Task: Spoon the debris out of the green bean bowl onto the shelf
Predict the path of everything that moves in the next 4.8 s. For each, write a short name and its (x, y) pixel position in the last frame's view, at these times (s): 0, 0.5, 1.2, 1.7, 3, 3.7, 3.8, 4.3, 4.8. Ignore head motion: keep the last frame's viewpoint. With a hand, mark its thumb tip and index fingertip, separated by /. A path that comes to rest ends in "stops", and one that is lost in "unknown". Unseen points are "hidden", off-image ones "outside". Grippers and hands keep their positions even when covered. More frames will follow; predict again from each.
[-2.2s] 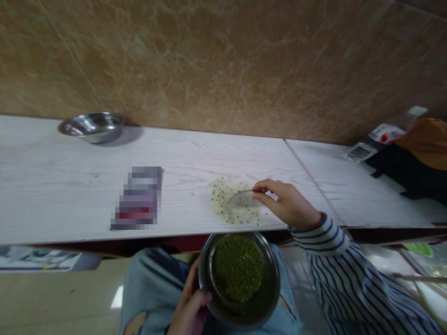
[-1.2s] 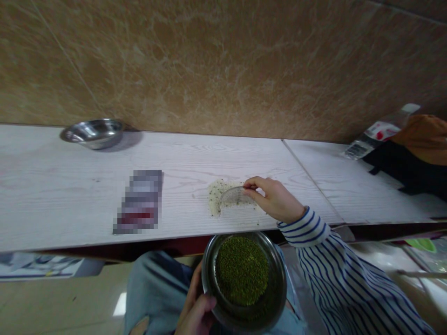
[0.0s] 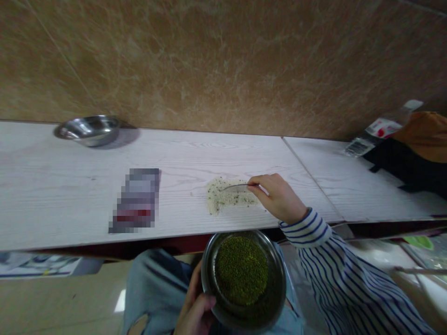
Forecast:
steel bowl of green mung beans: (244, 280) (244, 281) (248, 281) (250, 277) (247, 281) (251, 276) (252, 275) (250, 274) (247, 276)
small translucent comb-like scraper: (235, 189) (241, 195) (268, 207) (269, 214) (273, 226) (263, 222) (261, 223) (257, 236) (260, 227)
left hand: (211, 295)/(206, 260) (213, 297)/(207, 259) (216, 294)/(208, 259) (221, 289)/(209, 253) (220, 297)/(206, 259) (224, 293)/(211, 252) (224, 292)/(211, 251) (224, 292)/(211, 252) (219, 297)/(205, 253)
right hand: (249, 188)/(246, 186) (256, 197)/(252, 195) (281, 211)/(277, 210) (284, 220)/(280, 219) (290, 236)/(284, 234) (277, 231)/(271, 227) (276, 232)/(270, 228) (273, 243)/(264, 240) (276, 235)/(270, 232)

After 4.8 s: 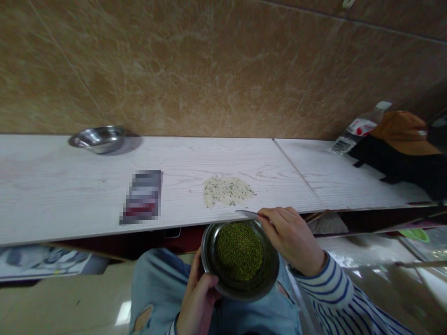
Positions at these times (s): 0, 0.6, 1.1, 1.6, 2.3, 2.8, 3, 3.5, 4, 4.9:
steel bowl of green mung beans: (240, 259) (214, 260) (214, 260) (216, 259) (210, 256) (208, 256) (208, 255) (209, 252) (212, 252) (215, 251)
small translucent comb-like scraper: (249, 214) (219, 209) (218, 199) (214, 188) (218, 180) (204, 185) (203, 190) (209, 201) (217, 191) (215, 203)
pile of white rice mixed with green beans: (228, 191) (228, 191) (225, 187) (221, 184) (219, 191) (217, 193) (215, 190) (214, 189) (218, 191) (221, 191)
left hand: (215, 275)/(203, 242) (187, 277)/(179, 251) (188, 277)/(182, 252) (191, 276)/(185, 249) (184, 270)/(178, 246) (182, 271)/(176, 247) (182, 268)/(177, 244) (183, 265)/(176, 238) (186, 266)/(178, 238) (189, 266)/(182, 239)
right hand: (261, 219)/(257, 217) (228, 212)/(228, 209) (225, 201)/(226, 199) (219, 193)/(219, 191) (226, 182)/(227, 181) (216, 181)/(214, 183) (218, 185)/(214, 187) (225, 194)/(218, 198) (232, 193)/(228, 193) (228, 208)/(226, 206)

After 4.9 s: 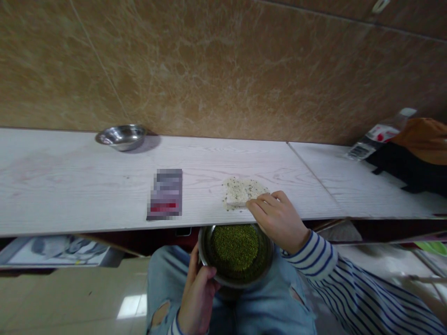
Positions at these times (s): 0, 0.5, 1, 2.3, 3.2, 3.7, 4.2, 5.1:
small translucent comb-like scraper: (238, 204) (247, 209) (258, 214) (253, 220) (249, 216) (246, 217) (244, 219) (237, 217)
right hand: (251, 209)/(248, 208) (261, 211)/(258, 210) (272, 220)/(268, 219) (269, 227)/(262, 223) (265, 224)/(259, 220) (262, 221)/(257, 218) (262, 223)/(256, 220) (248, 226)/(243, 223)

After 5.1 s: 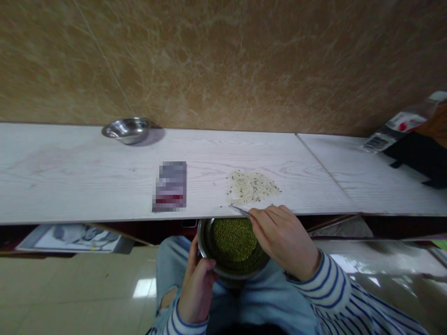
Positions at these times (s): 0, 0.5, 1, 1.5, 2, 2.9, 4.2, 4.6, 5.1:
small translucent comb-like scraper: (242, 210) (243, 207) (238, 208) (229, 205) (244, 210) (249, 183) (235, 190) (239, 198) (249, 200)
pile of white rice mixed with green beans: (252, 187) (252, 187) (252, 187) (252, 187) (252, 187) (248, 185) (243, 187) (244, 188) (250, 188)
right hand: (252, 220)/(247, 216) (256, 216)/(251, 212) (251, 214)/(247, 211) (241, 210)/(237, 206) (258, 216)/(253, 213) (262, 184)/(259, 181) (248, 185)/(243, 185) (253, 196)/(248, 197) (265, 202)/(260, 200)

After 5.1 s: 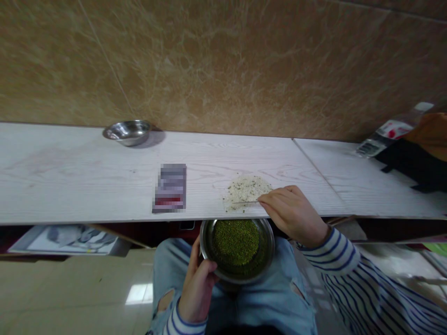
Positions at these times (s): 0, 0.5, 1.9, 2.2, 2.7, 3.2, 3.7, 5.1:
small translucent comb-like scraper: (247, 202) (259, 208) (242, 210) (249, 204) (235, 211) (243, 202) (246, 203) (246, 210)
right hand: (263, 204)/(257, 202) (275, 211)/(269, 209) (256, 215)/(250, 208) (261, 208)/(257, 201) (246, 215)/(241, 209) (254, 206)/(250, 200) (256, 207)/(253, 201) (259, 214)/(254, 208)

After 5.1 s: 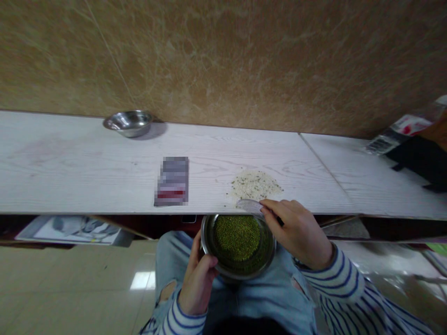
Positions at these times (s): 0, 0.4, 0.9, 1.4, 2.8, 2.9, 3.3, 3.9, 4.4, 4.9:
steel bowl of green mung beans: (238, 243) (238, 242) (238, 243) (240, 243) (237, 244) (236, 245) (234, 258) (240, 269) (244, 270) (245, 269)
small translucent comb-like scraper: (250, 206) (252, 206) (255, 207) (258, 208) (251, 210) (252, 209) (253, 217) (238, 235) stops
left hand: (216, 255)/(207, 226) (216, 255)/(206, 226) (216, 255)/(206, 226) (216, 256)/(207, 227) (215, 257)/(206, 227) (214, 257)/(204, 229) (206, 276)/(199, 243) (209, 287)/(205, 249) (214, 289)/(211, 248) (215, 289)/(211, 248)
right hand: (265, 210)/(259, 204) (267, 212)/(261, 206) (271, 213)/(264, 207) (273, 215)/(266, 208) (267, 217)/(260, 210) (269, 216)/(262, 209) (269, 224)/(264, 220) (252, 249)/(243, 242) (246, 247)/(242, 244) (246, 247)/(243, 246)

